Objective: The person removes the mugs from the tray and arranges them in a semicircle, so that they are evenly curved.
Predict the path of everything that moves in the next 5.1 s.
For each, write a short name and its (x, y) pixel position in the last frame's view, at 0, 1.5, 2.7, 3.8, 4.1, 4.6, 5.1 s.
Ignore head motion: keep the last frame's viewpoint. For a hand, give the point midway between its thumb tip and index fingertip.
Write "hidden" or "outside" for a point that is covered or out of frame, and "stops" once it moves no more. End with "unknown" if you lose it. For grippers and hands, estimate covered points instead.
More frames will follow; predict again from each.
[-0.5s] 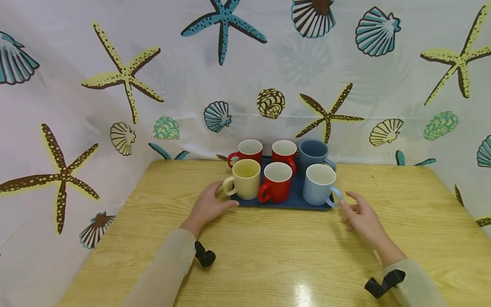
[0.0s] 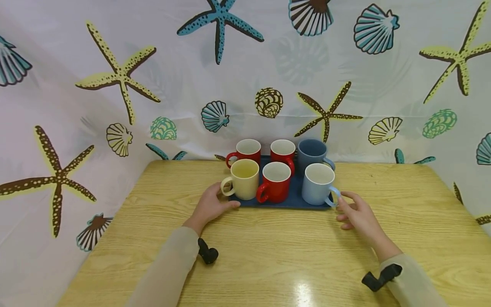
light blue mug with white interior: (318, 183) (319, 185) (326, 192) (334, 210) (337, 214) (343, 226) (346, 244)
right hand: (317, 190) (314, 191) (325, 197) (336, 214) (341, 219) (348, 231) (355, 246)

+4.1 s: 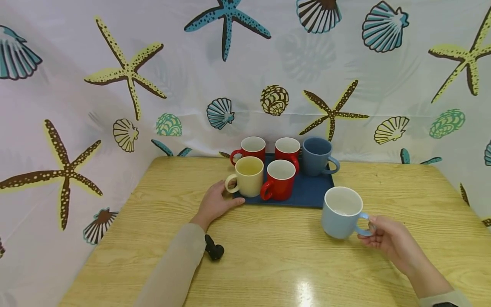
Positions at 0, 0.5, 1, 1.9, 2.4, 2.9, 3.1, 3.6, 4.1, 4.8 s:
light blue mug with white interior: (342, 212) (348, 225) (351, 243) (356, 277) (355, 281) (359, 283) stops
right hand: (346, 218) (353, 230) (359, 245) (368, 278) (364, 288) stops

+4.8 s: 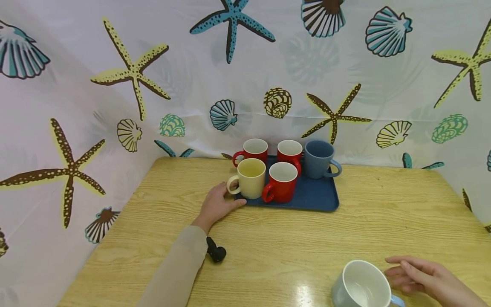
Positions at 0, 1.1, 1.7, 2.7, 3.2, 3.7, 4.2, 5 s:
right hand: (365, 249) (349, 222) (337, 211) (329, 189) (326, 180) (324, 171) (322, 165) (313, 165)

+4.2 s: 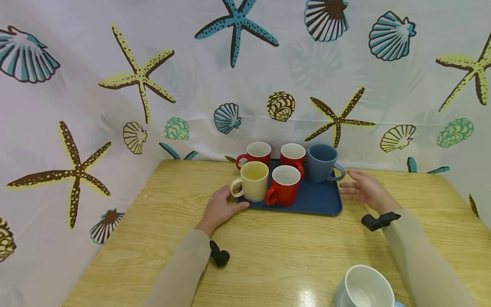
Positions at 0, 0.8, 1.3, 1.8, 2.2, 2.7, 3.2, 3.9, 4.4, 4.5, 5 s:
dark blue mug: (321, 163) (321, 163) (322, 163) (323, 164) (327, 166) (329, 168) (330, 171) (329, 178) (330, 186) (330, 187) (331, 198)
right hand: (325, 169) (317, 168) (316, 167) (317, 168) (318, 170) (320, 174) (324, 178) (325, 184) (329, 191) (330, 193) (332, 202)

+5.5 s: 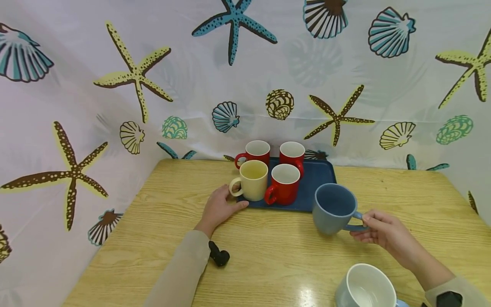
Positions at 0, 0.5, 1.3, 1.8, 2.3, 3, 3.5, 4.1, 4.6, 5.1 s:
dark blue mug: (335, 209) (338, 220) (341, 237) (345, 243) stops
right hand: (337, 214) (342, 225) (346, 242) (352, 248) (352, 251) (353, 252) (354, 248) (351, 238) (348, 228) (343, 216)

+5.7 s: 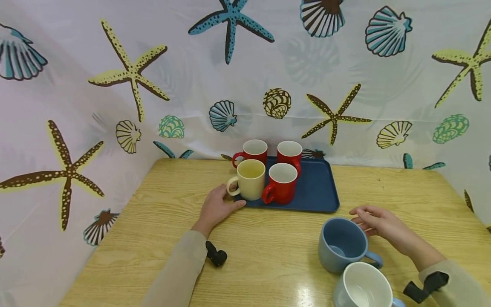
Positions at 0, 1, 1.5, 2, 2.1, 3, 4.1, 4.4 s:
right hand: (330, 206) (314, 191) (308, 179) (304, 167) (303, 165) (282, 162) stops

